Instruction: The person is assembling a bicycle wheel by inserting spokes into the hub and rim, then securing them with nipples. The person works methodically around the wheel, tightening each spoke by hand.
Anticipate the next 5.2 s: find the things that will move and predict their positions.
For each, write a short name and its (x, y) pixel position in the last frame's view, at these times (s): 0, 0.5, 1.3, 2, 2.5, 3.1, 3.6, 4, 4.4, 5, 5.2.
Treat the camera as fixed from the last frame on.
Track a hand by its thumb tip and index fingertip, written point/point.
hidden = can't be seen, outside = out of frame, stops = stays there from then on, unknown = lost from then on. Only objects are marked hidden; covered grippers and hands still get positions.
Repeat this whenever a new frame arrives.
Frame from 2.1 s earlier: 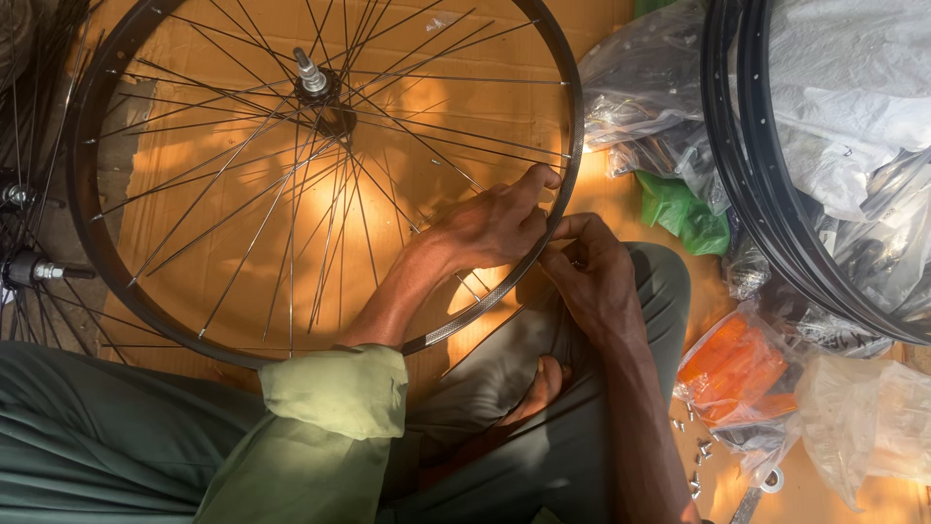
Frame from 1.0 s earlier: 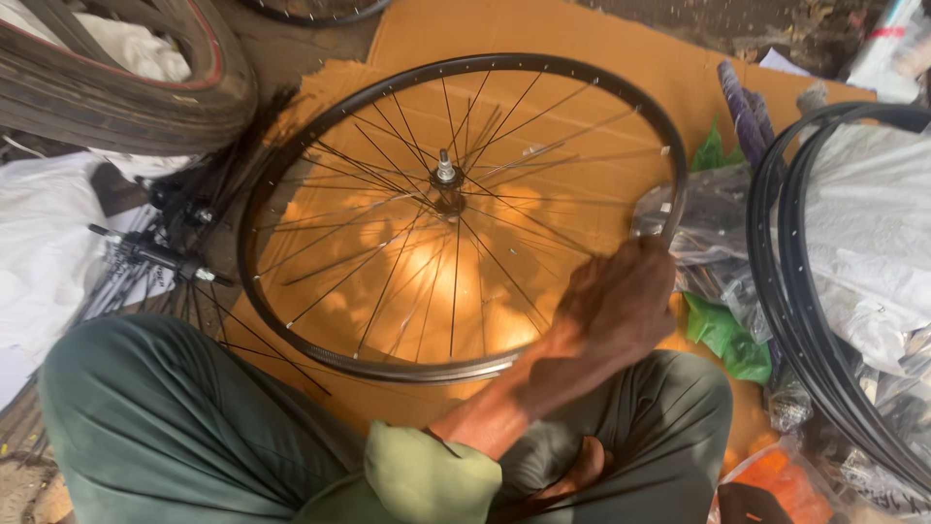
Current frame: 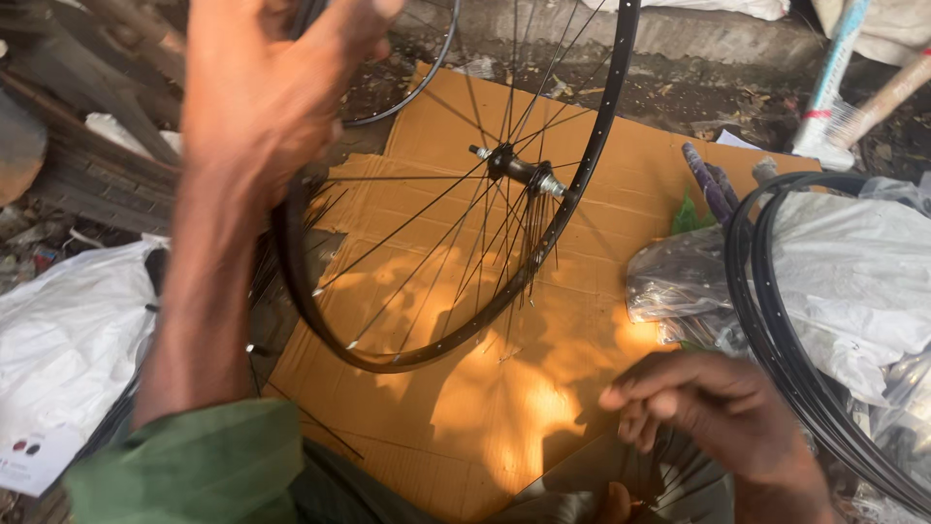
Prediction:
black spoked bicycle wheel: (480, 153) (540, 148) (567, 137) (569, 140) (560, 159) (546, 169) (546, 166) (565, 169) (576, 166) (584, 160) (542, 180)
left hand: outside/(369, 17) (341, 17)/outside (437, 254)/(428, 237) (454, 281)/(456, 223) (530, 272)/(470, 179) (486, 275)/(507, 242) (496, 263)/(499, 246) (516, 254)/(515, 247) (510, 254)/(532, 229) (532, 205)/(534, 187) (516, 154)/(532, 120)
right hand: (653, 396)/(627, 386) (554, 253)/(561, 210) (526, 250)/(534, 245) (527, 248)/(534, 235) (537, 244)/(541, 244) (531, 239)/(534, 242) (523, 302)/(533, 283) (592, 361)/(590, 284) (545, 251)/(550, 238) (565, 206)/(572, 214) (593, 180)/(588, 199)

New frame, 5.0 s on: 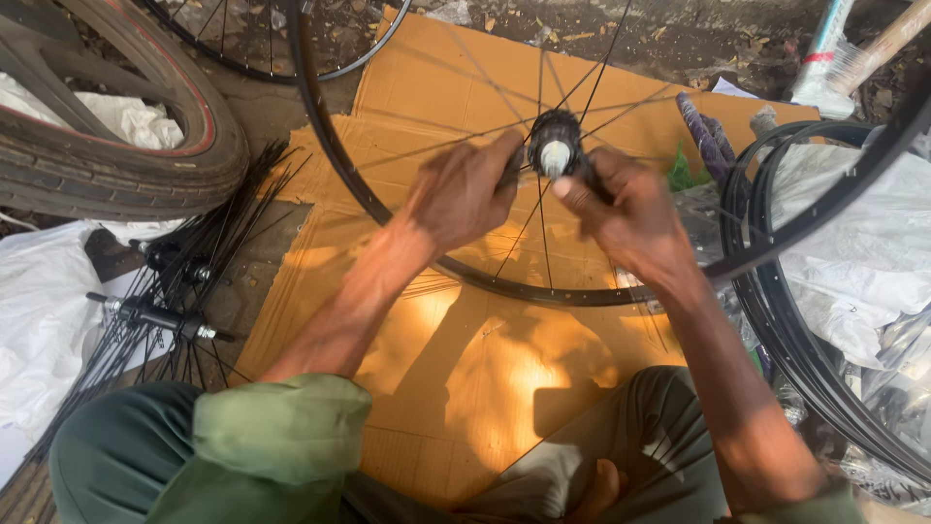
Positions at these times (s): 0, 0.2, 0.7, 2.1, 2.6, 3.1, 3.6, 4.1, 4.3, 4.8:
black spoked bicycle wheel: (575, 124) (525, 152) (486, 297) (468, 278) (472, 274) (455, 278) (461, 283) stops
left hand: (514, 179)/(515, 158) (493, 120)/(510, 75) (452, 167)/(450, 157) (463, 187)/(457, 201) (456, 199)/(413, 198) (408, 258)/(403, 266) (471, 261)/(471, 268) (465, 250)/(443, 240) (486, 272)/(468, 289) (460, 255)/(460, 269)
right hand: (553, 182)/(560, 189) (588, 152)/(582, 174) (511, 207)/(511, 221) (506, 342)/(499, 322) (517, 322)/(507, 319) (512, 322)/(493, 335) (493, 305)/(489, 292) (502, 304)/(496, 302) (502, 302)/(494, 305) (498, 307)/(487, 300)

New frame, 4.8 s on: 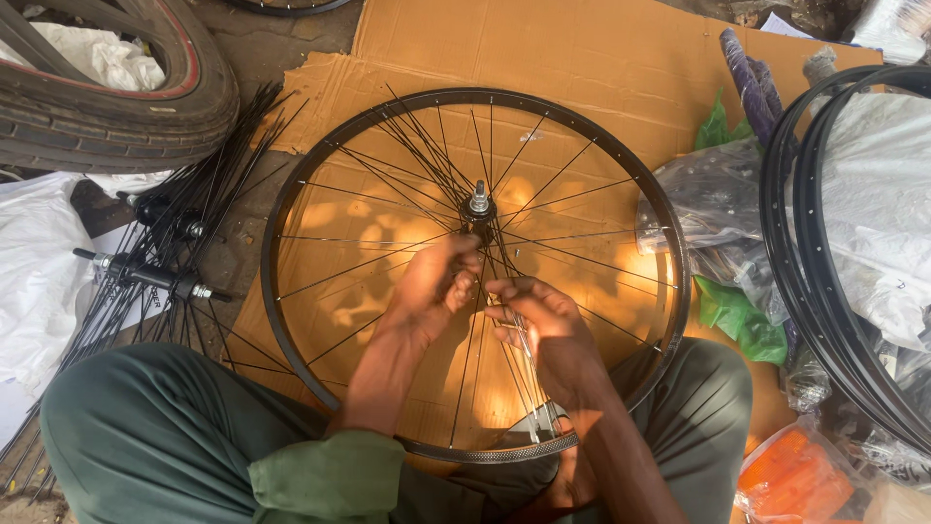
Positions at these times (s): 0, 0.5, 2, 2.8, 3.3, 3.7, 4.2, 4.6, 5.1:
handful of silver spoke nipples: hidden hidden hidden hidden hidden (702, 399) (690, 405) (686, 405) (673, 391)
left hand: (470, 235)/(469, 251) (489, 250)/(489, 268) (637, 371)/(626, 373) (642, 372)/(636, 372) (654, 372)/(641, 376) (648, 363)/(632, 371) (642, 365)/(629, 373) (637, 367)/(628, 374) (642, 351)/(642, 338)
right hand: (510, 300)/(497, 291) (519, 295)/(501, 286) (801, 461)/(797, 446) (764, 496)/(762, 483) (713, 408)/(701, 388) (669, 379)/(670, 366) (653, 388)/(656, 384) (648, 384)/(657, 381) (648, 384)/(646, 376)

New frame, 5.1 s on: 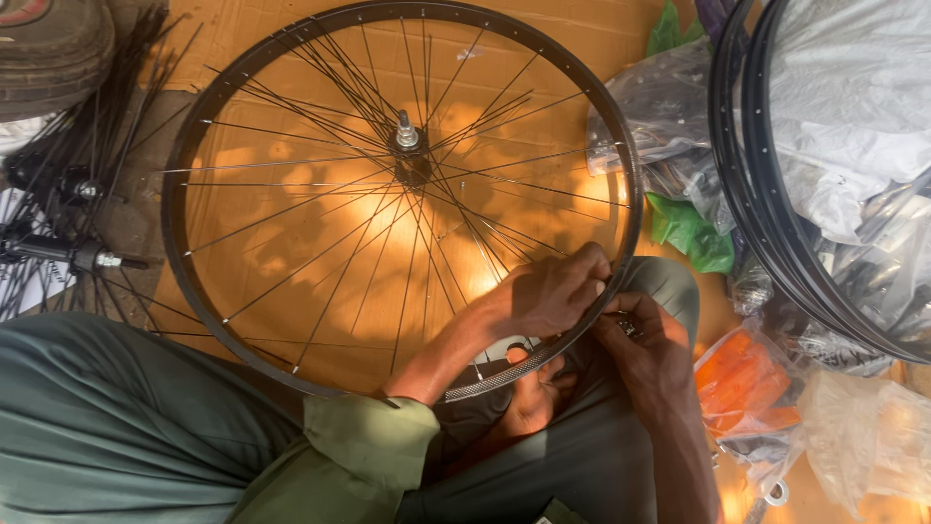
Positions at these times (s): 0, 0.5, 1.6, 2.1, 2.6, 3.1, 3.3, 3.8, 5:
black spoked bicycle wheel: (403, 195) (405, 197) (406, 194) (401, 162) (429, 148) (372, 141) (378, 134) (391, 142) (399, 140)
handful of silver spoke nipples: (626, 323) (626, 326) (649, 299) hidden hidden hidden hidden (597, 248) (603, 258)
left hand: (593, 286)/(595, 272) (582, 299)/(598, 251) (561, 373)/(534, 339) (563, 329)/(565, 293) (580, 263)/(586, 242) (565, 256)/(550, 243) (583, 243)/(557, 234) (571, 219)/(577, 212) (571, 233)/(573, 216)
right hand: (601, 319)/(599, 310) (601, 317)/(602, 312) (615, 298)/(615, 289) (566, 215)/(552, 216) (406, 5)/(386, 24) (562, 95)/(553, 83) (644, 106)/(652, 96) (604, 252)/(602, 242) (564, 250)/(571, 241)

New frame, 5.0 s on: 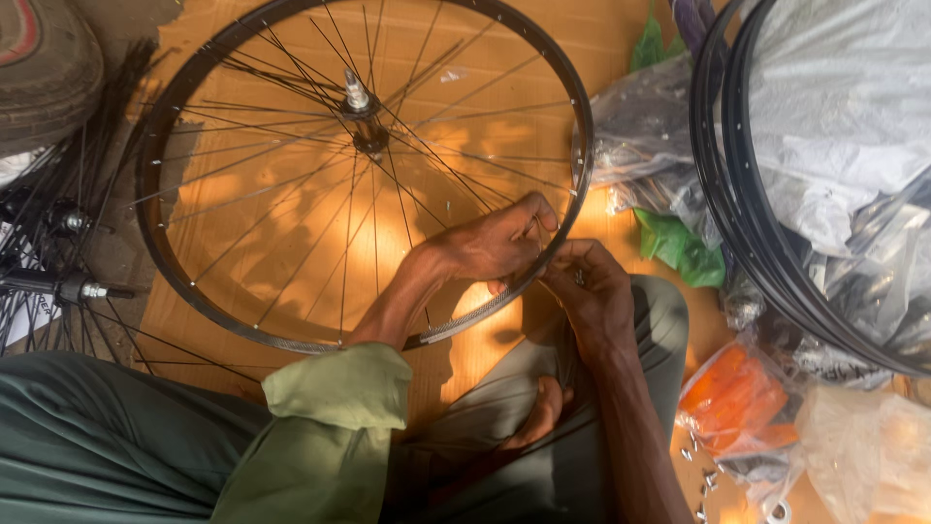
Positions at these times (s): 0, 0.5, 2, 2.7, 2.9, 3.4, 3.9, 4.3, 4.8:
black spoked bicycle wheel: (364, 160) (365, 163) (349, 152) (354, 146) (345, 142) (338, 162) (329, 171) stops
handful of silver spoke nipples: (577, 274) (573, 279) hidden hidden hidden (573, 205) (568, 223) (565, 235) (568, 246)
left hand: (543, 249)/(546, 231) (535, 240)/(538, 225) (324, 100)/(322, 87) (341, 92)/(355, 98) (316, 59)/(360, 70) (292, 91)/(340, 106) (376, 160)/(367, 172) (355, 181)/(364, 166) (463, 206)/(402, 208)
right hand: (537, 266)/(545, 257) (540, 264)/(544, 262) (550, 257)/(542, 259) (526, 258)/(540, 240) (514, 257)/(540, 231) (576, 162)/(561, 170) (559, 228)/(553, 213) (571, 211)/(570, 213) (573, 199)/(562, 211)

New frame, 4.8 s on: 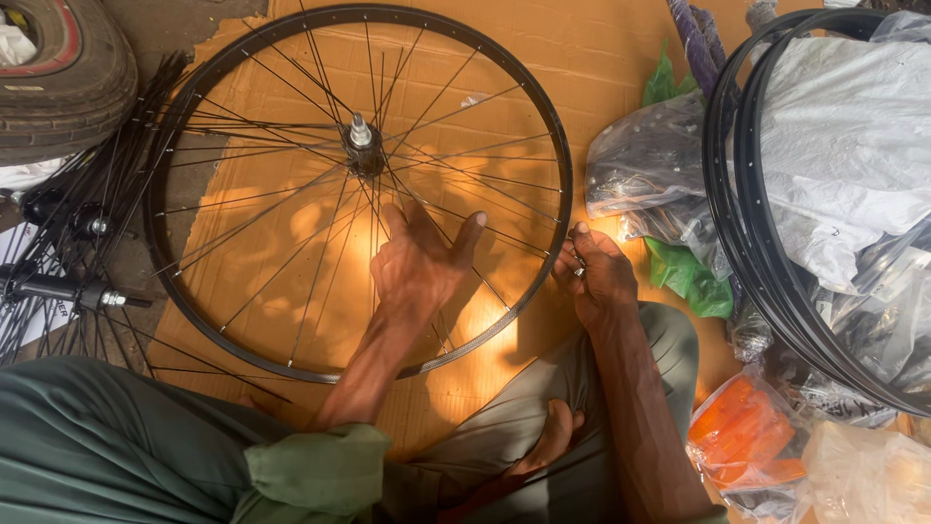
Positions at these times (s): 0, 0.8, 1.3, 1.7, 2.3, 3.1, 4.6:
left hand: (479, 224)/(420, 223) (529, 261)/(531, 257) (521, 254)/(529, 240) (518, 262)/(533, 244) (523, 259)/(533, 243) (535, 257)/(540, 236) (543, 241)/(543, 229)
right hand: (585, 224)/(574, 235) (583, 235)/(575, 224) (554, 267)/(558, 262) (545, 276)/(554, 273) (541, 272)/(552, 268) (541, 271)/(544, 264) (551, 271)/(547, 273)

